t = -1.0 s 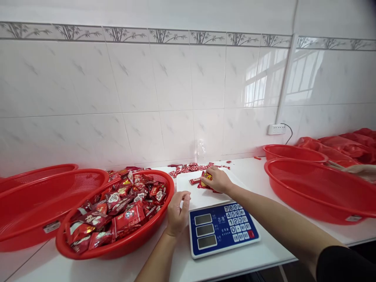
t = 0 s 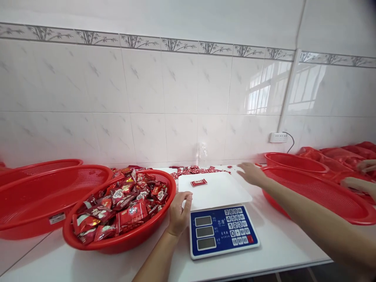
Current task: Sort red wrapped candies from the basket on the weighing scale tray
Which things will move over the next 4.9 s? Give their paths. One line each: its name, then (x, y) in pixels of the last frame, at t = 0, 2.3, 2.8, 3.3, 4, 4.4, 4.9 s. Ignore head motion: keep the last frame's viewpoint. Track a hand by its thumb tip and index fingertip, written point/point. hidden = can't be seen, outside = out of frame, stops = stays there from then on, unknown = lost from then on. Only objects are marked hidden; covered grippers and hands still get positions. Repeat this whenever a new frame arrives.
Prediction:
bunch of red and orange wrapped candies: hidden hidden hidden hidden (189, 170) (220, 178) (220, 175)
left hand: (190, 197)/(193, 197) (169, 203)/(166, 190) (168, 205)/(168, 196) unknown
right hand: (238, 171)/(236, 168) (235, 201)/(219, 184) (235, 196)/(221, 178) (233, 195)/(219, 178) (234, 192)/(220, 175) (235, 190)/(220, 173) (251, 157)/(266, 135)

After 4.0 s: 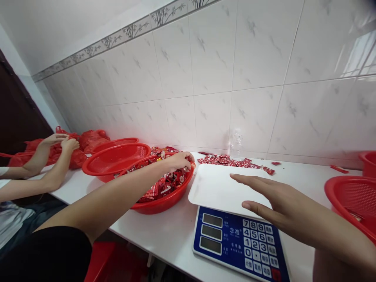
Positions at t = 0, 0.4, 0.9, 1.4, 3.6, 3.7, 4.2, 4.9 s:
bunch of red and orange wrapped candies: (189, 162) (220, 184) (221, 180) (221, 180) (221, 180) (221, 180) (221, 180) (238, 186)
left hand: (191, 170)/(194, 163) (227, 178)/(228, 170) (181, 179)/(183, 166) (175, 182)/(183, 170) (180, 185)/(186, 176) (179, 181)/(185, 176) (214, 172)/(217, 169) (244, 190)/(242, 181)
right hand: (247, 205)/(233, 176) (248, 203)/(233, 174) (291, 164)/(350, 119) (263, 167)/(280, 132) (261, 178)/(260, 149) (261, 178)/(259, 149) (261, 177)/(259, 148) (259, 178)/(254, 151)

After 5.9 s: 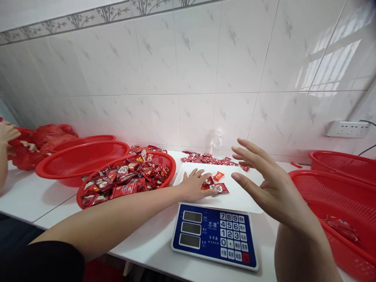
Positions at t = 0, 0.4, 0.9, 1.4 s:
bunch of red and orange wrapped candies: (213, 184) (217, 187) (211, 181) (205, 190)
left hand: (217, 191)/(212, 175) (233, 194)/(223, 175) (218, 176)/(219, 174) (208, 185)/(209, 182)

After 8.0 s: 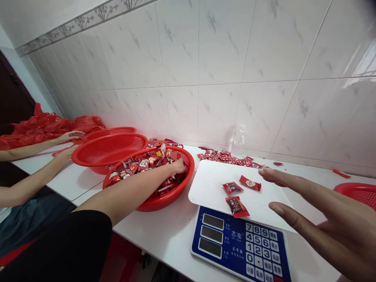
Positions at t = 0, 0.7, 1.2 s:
handful of red wrapped candies: hidden (219, 161) (236, 180)
left hand: (188, 172)/(187, 167) (218, 168)/(226, 156) (248, 203)/(243, 176)
right hand: (278, 208)/(269, 172) (287, 192)/(279, 161) (279, 190)/(267, 161)

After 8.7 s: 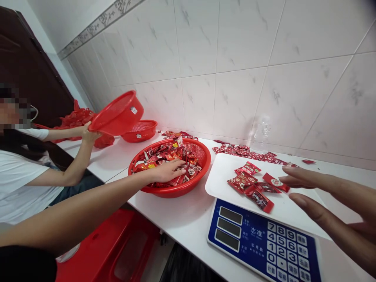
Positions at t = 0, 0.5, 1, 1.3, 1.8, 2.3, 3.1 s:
handful of red wrapped candies: (247, 183) (247, 183) (247, 183) (247, 183) (243, 177) (241, 168) outside
left hand: (186, 170)/(187, 164) (165, 151)/(164, 151) (171, 169)/(171, 161) (191, 158)/(192, 147) (211, 190)/(218, 181) (208, 186)/(214, 182) (208, 186)/(215, 185)

